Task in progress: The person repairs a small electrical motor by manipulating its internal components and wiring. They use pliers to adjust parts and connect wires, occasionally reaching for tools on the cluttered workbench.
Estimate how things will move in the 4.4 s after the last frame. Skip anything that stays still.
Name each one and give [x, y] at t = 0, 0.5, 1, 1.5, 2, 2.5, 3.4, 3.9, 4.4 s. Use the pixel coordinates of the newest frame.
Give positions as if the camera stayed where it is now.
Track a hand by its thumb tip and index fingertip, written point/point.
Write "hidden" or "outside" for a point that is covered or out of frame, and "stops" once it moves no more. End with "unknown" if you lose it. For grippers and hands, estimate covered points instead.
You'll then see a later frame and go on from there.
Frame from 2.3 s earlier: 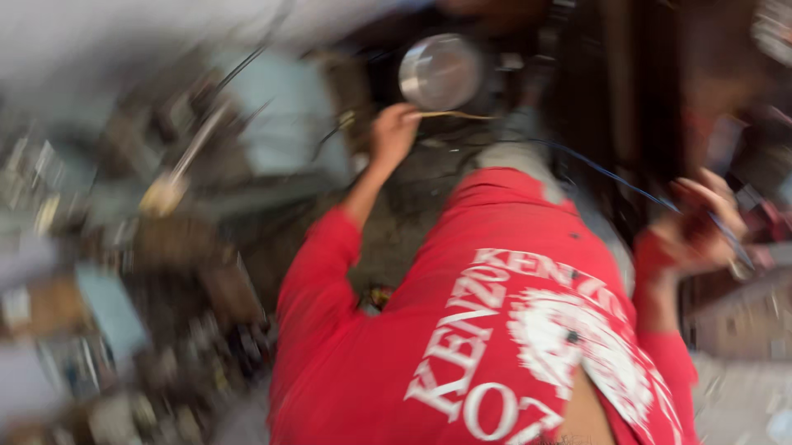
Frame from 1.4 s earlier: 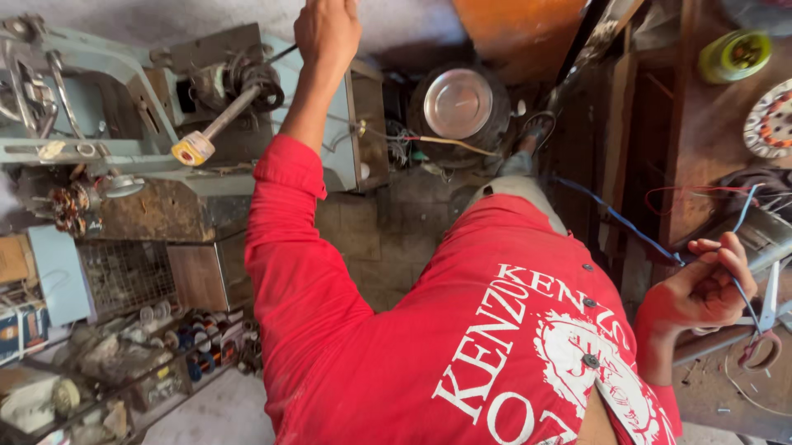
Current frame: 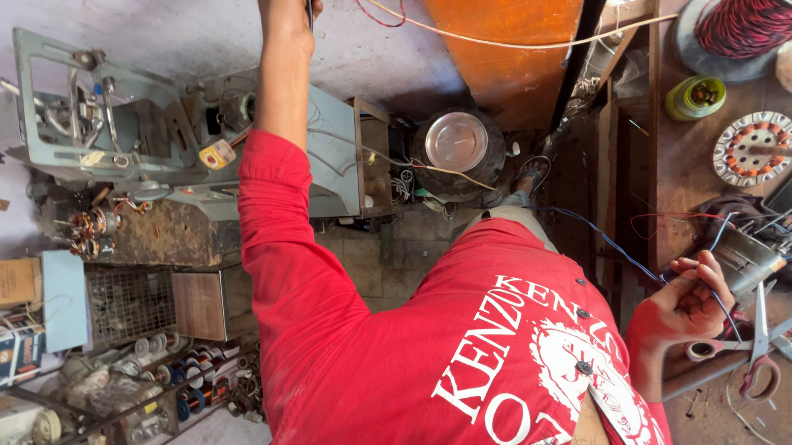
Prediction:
blue electrical wire: [643, 269] [645, 277] [648, 288] [631, 291] [655, 275] [655, 279] [671, 265] [650, 262] [703, 283]
right hand: [696, 270]/[699, 269] [692, 273]/[696, 272] [666, 296]/[682, 296] [654, 310]/[673, 313] [653, 295]/[674, 297] [723, 329]/[733, 332] [708, 287]/[708, 286] [673, 287]/[675, 284] [749, 295]/[752, 293]

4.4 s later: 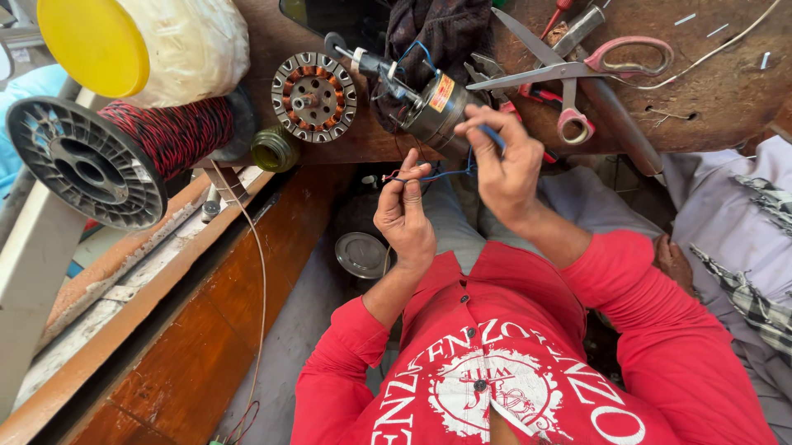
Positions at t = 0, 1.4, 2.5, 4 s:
blue electrical wire: [460, 171] [468, 215] [450, 212] [453, 221]
left hand: [413, 182]/[415, 176] [422, 181]/[429, 173] [426, 185]/[430, 177] [405, 197]/[413, 193]
right hand: [473, 127]/[472, 120] [508, 172]/[504, 154] [457, 140]/[454, 136] [488, 169]/[481, 156]

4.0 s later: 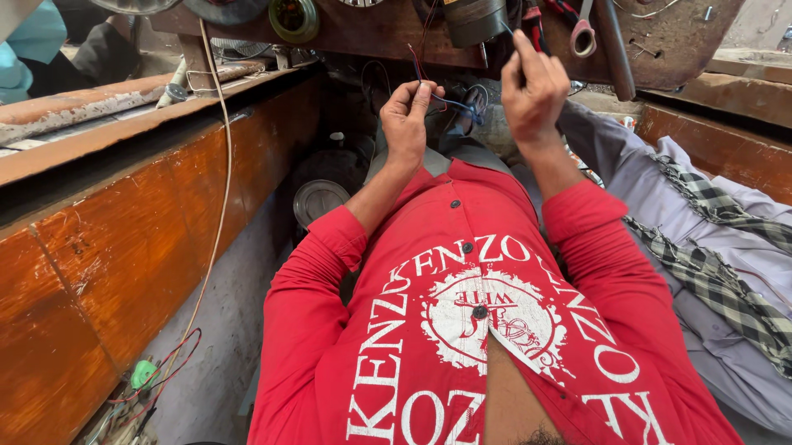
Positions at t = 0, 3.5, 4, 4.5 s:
blue electrical wire: [470, 111] [512, 22] [513, 19] [510, 47]
left hand: [427, 83]/[435, 81] [471, 13]/outside stops

